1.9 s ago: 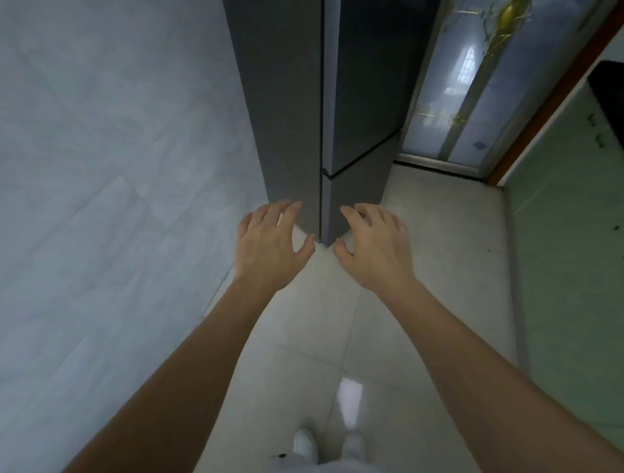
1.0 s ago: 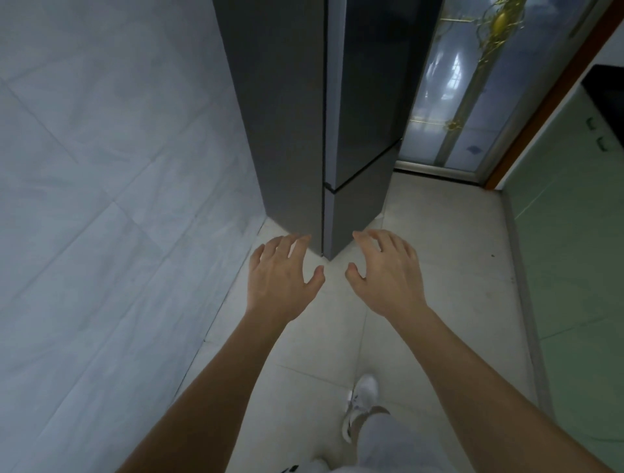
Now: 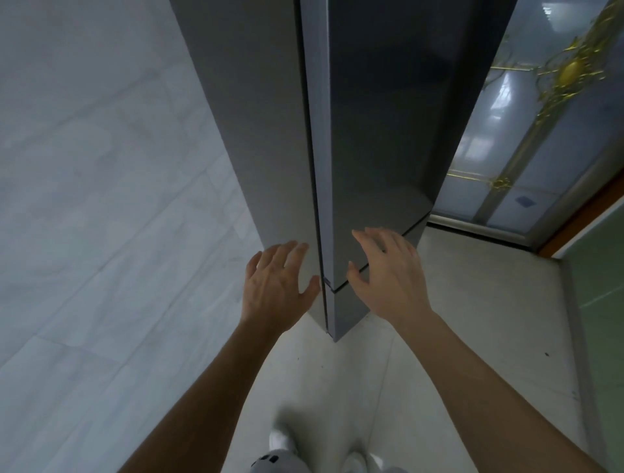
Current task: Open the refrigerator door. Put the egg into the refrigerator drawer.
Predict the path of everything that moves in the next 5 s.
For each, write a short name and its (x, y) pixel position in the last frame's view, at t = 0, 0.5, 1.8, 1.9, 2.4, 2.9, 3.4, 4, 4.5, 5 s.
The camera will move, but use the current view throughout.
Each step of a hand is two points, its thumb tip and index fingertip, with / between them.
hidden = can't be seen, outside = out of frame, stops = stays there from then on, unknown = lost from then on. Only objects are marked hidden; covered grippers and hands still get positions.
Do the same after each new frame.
upper refrigerator door: (395, 117) (395, 117) outside outside (526, 1) (621, 42) outside stops
left hand: (318, 276)/(303, 246) (313, 208)/(306, 182) (320, 142)/(322, 88) (324, 146)/(327, 90) (413, 184)/(449, 150) (508, 157)/(543, 118) (519, 135)/(557, 91) (558, 115)/(597, 75) (575, 115)/(603, 73) outside
right hand: (354, 263)/(360, 237) (354, 165)/(364, 135) (321, 23)/outside (328, 27)/outside (484, 59)/(482, 20) (612, 171)/outside (588, 164)/outside outside outside outside

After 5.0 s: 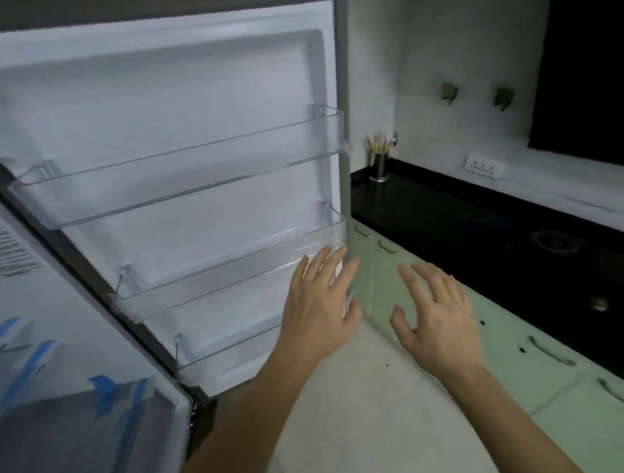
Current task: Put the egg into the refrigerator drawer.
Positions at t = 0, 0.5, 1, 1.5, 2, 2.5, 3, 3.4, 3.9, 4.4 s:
left hand: (354, 300)/(352, 262) (568, 437)/(590, 388) outside unknown
right hand: (399, 310)/(405, 273) outside outside unknown

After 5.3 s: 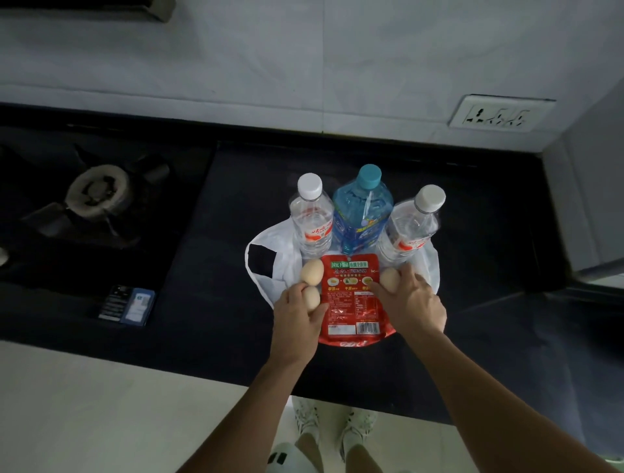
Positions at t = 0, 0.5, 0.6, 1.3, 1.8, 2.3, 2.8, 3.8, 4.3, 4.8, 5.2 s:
light brown egg: (310, 297) (319, 289) (332, 289) (314, 304) (182, 461) outside outside hidden hidden hidden hidden
light brown egg: (390, 280) (409, 273) (416, 283) (400, 307) (284, 358) outside outside outside outside outside hidden
left hand: (328, 303)/(313, 289) (350, 292)/(339, 279) (367, 292)/(352, 277) (356, 306)/(345, 296) (217, 422)/(207, 426) outside outside unknown
right hand: (371, 279)/(400, 277) (394, 274)/(397, 267) (393, 284)/(400, 275) (364, 303)/(366, 311) (243, 396)/(263, 390) outside outside unknown

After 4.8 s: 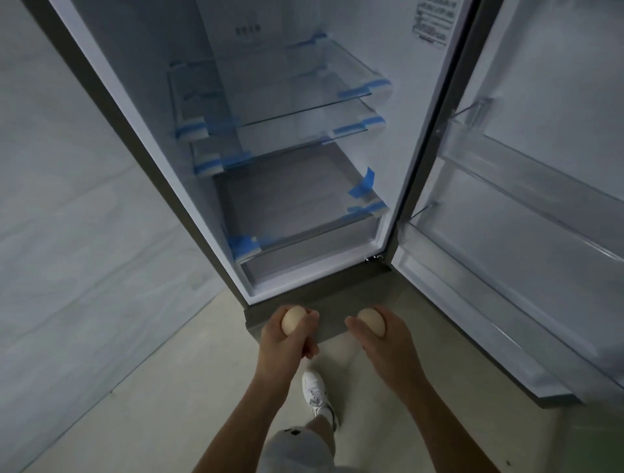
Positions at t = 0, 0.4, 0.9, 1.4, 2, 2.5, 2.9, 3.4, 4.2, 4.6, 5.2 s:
light brown egg: (293, 320) (274, 230) (271, 211) (277, 209) (286, 216) stops
light brown egg: (371, 323) (336, 228) (330, 208) (322, 201) (319, 213) (319, 217) (319, 217) (320, 217) (337, 206) stops
left hand: (313, 315)/(311, 317) (289, 226)/(287, 228) (286, 208)/(281, 209) (289, 208)/(278, 206) (298, 215)/(284, 219) (301, 218)/(284, 223) (303, 219)/(281, 223) (305, 224)/(280, 221) (278, 237)/(273, 222) stops
right hand: (346, 323)/(356, 329) (314, 227)/(323, 230) (311, 210)/(317, 210) (311, 202)/(315, 203) (307, 213)/(322, 209) (308, 217)/(322, 209) (307, 221)/(322, 210) (309, 222)/(324, 210) (343, 247)/(337, 255) (338, 250)/(326, 259) (348, 265)/(333, 271)

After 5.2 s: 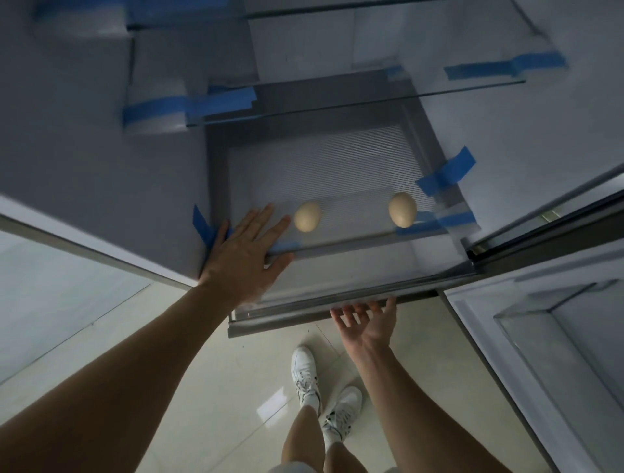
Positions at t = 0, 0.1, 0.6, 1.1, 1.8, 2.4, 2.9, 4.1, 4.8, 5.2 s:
light brown egg: (307, 216) (307, 216) (307, 216) (307, 216) (307, 216) (306, 213) (320, 277) (305, 315) stops
light brown egg: (403, 210) (403, 210) (403, 210) (403, 210) (403, 210) (392, 208) (413, 261) (359, 299) (365, 302) (365, 302)
left hand: (289, 253)/(286, 214) (289, 253)/(286, 214) (289, 253)/(285, 213) (293, 253)/(284, 214) (318, 229)/(275, 198) (321, 219)/(297, 206) (350, 291)/(325, 271) (321, 323)/(305, 307) (324, 324)/(294, 288) (339, 320)/(312, 270)
right hand: (386, 291)/(360, 291) (391, 306)/(365, 305) (398, 381)/(381, 378) (422, 403)/(407, 399) (389, 241)/(412, 216) (375, 213)/(402, 204) (385, 268)/(403, 255) (345, 305)/(364, 289) (354, 311)/(381, 289) (380, 297)/(392, 256)

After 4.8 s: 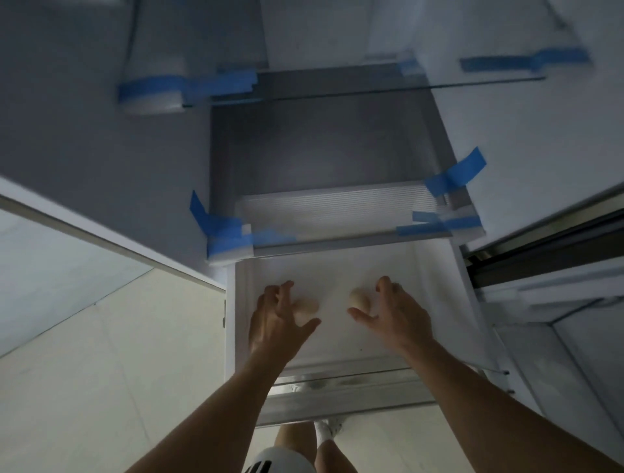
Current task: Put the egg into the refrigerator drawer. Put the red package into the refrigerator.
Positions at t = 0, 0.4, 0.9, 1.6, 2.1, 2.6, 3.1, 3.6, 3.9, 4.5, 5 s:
left hand: (319, 321)/(291, 282) (331, 318)/(308, 265) (411, 328)/(393, 231) outside unknown
right hand: (350, 310)/(380, 289) (375, 297)/(391, 256) (452, 309)/(474, 243) outside unknown

